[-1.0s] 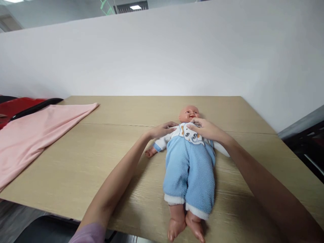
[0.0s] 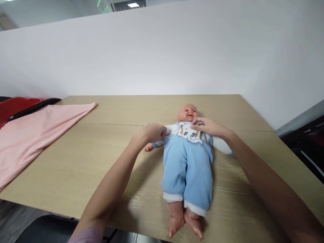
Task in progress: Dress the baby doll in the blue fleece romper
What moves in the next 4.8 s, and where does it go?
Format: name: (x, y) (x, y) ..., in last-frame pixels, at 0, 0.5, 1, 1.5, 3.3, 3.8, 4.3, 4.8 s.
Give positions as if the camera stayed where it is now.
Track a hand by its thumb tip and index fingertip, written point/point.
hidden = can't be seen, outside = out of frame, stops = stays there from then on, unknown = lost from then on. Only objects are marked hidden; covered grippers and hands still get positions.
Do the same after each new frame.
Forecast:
left hand: (161, 139)/(163, 140) (168, 130)/(171, 129) (210, 135)/(206, 131) (214, 142)/(213, 137) (202, 127)/(199, 120) (198, 124)/(197, 118) (194, 127)/(195, 119) (196, 126)/(197, 122)
right hand: (189, 128)/(192, 128) (199, 130)/(201, 127) (231, 151)/(234, 143) (212, 137)/(215, 129) (203, 122)/(200, 131) unknown

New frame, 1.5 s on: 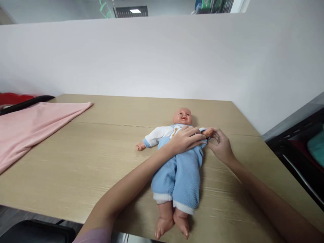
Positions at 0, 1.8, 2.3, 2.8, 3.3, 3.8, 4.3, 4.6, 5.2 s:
left hand: (204, 144)/(203, 139) (194, 130)/(192, 123) (191, 127)/(190, 121) (187, 129)/(188, 122) (189, 129)/(190, 125) (191, 129)/(192, 126) (195, 131)/(195, 127) (201, 137)/(200, 136) (200, 141)/(194, 144)
right hand: (203, 140)/(206, 133) (195, 125)/(193, 134) unknown

